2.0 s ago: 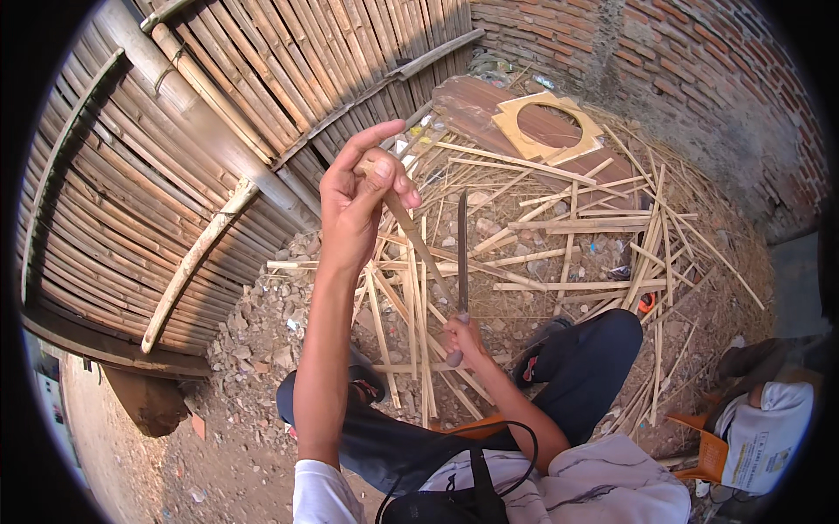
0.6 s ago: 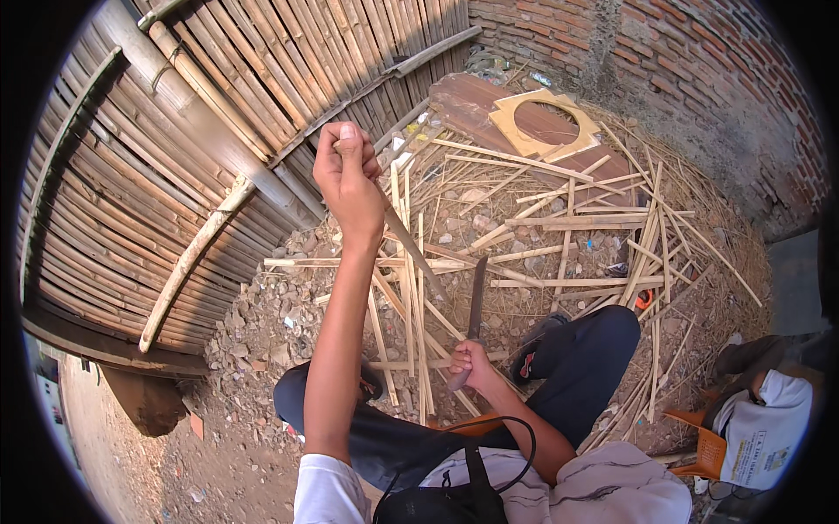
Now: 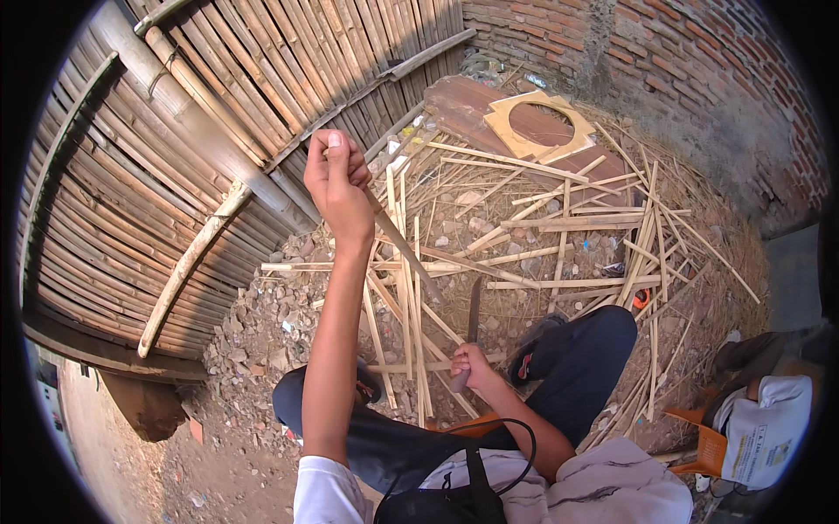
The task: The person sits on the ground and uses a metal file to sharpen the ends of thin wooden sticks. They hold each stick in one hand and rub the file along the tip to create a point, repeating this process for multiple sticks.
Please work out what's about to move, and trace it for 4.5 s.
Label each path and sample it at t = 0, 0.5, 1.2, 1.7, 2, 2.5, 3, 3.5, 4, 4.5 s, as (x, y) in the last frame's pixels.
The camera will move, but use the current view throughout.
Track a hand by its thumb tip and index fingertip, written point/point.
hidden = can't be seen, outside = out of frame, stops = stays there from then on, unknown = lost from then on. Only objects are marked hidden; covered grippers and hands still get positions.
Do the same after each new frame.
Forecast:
long metal knife: (472, 330) (460, 279) (486, 259) (465, 248) (443, 311) (422, 261) (442, 302) (450, 319) (479, 282) (463, 335)
left hand: (337, 129)/(349, 148) (336, 134)/(361, 157) (328, 142)/(359, 161) (302, 152)/(332, 167) unknown
right hand: (453, 349)/(462, 352) (444, 334)/(453, 337) (444, 315)/(454, 319) (439, 315)/(449, 320) (438, 343)/(444, 344) (421, 325)/(428, 327) (437, 339)/(443, 341) (444, 348)/(449, 349) (457, 300)/(462, 310) (453, 351)/(454, 356)

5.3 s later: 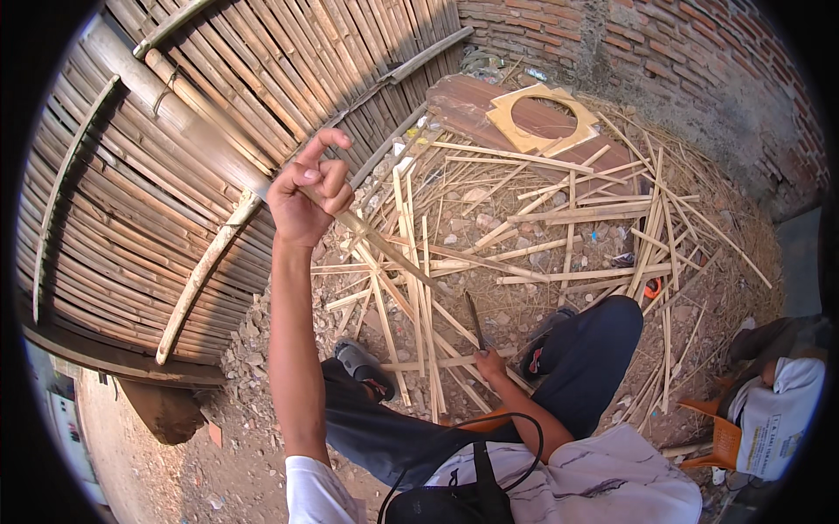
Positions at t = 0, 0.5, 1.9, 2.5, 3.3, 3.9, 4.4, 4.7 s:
thin bamboo strip: (378, 240) (369, 231) (368, 237) (368, 238) (390, 226) (386, 232) (382, 229) (376, 234)
long metal knife: (478, 334) (479, 331) (462, 328) (436, 311) (465, 295) (457, 303) (459, 315) (454, 289)
left hand: (311, 175)/(344, 140) (315, 154)/(327, 137) (308, 157)/(318, 156) (312, 155)/(319, 151) (331, 135)/(357, 152) (310, 134)/(333, 165) (308, 135)/(334, 162) (298, 143)/(321, 172)
right hand: (477, 353)/(488, 349) (481, 338)/(476, 354) (464, 337)/(455, 355) (449, 328)/(445, 347) (468, 318)/(460, 338) (462, 318)/(460, 339) (458, 328)/(459, 342) (457, 314)/(456, 331)

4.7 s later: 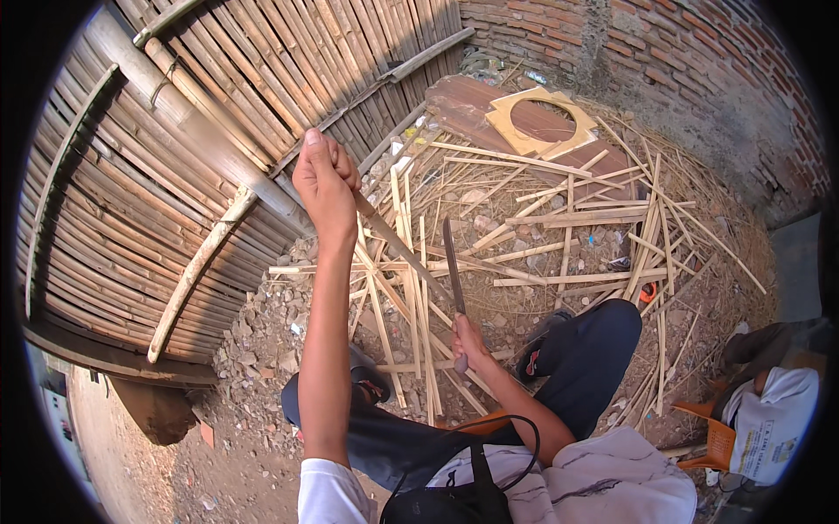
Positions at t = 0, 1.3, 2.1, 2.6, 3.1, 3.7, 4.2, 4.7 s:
long metal knife: (456, 290) (457, 249) (446, 285) (442, 289) (461, 327) (464, 339) (463, 323) (467, 313)
left hand: (309, 133)/(332, 165) (298, 139)/(320, 171) (316, 131)/(343, 160) (317, 138)/(340, 168) (306, 146)/(331, 175) (317, 137)/(342, 165) (317, 138)/(342, 167) (337, 135)/(353, 125)
right hand: (458, 315)/(457, 332) (456, 295)/(455, 312) (454, 306)/(456, 321) (443, 313)/(448, 324) (459, 348)/(463, 353) (459, 358)/(463, 363) (466, 358)/(470, 361) (461, 347)/(466, 352)

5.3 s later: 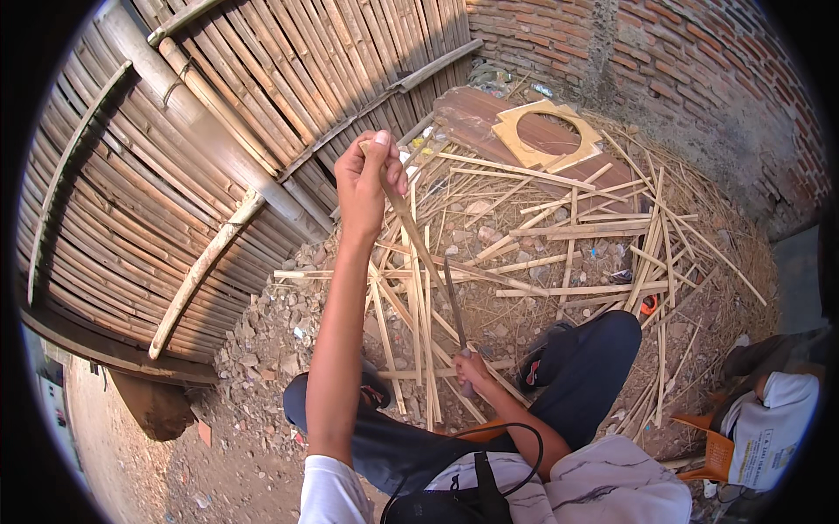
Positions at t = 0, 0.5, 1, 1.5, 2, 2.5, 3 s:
thin bamboo strip: (409, 225) (412, 232) (396, 238) (391, 242) (382, 234) (247, 185) (454, 113)
long metal knife: (458, 321) (452, 316) (479, 284) (469, 313) (482, 340) (497, 259) (457, 280)
left hand: (382, 133)/(392, 145) (375, 136)/(387, 148) (348, 140)/(363, 152) (344, 146)/(359, 158) (320, 145)/(337, 160) (196, 9)/(227, 31) (537, 117)/(509, 150)
right hand: (453, 358)/(460, 361) (449, 352)/(455, 355) (451, 333)/(457, 338) (449, 347)/(454, 352) (465, 359)/(468, 364) (472, 301)/(485, 312) (405, 333)/(425, 331)

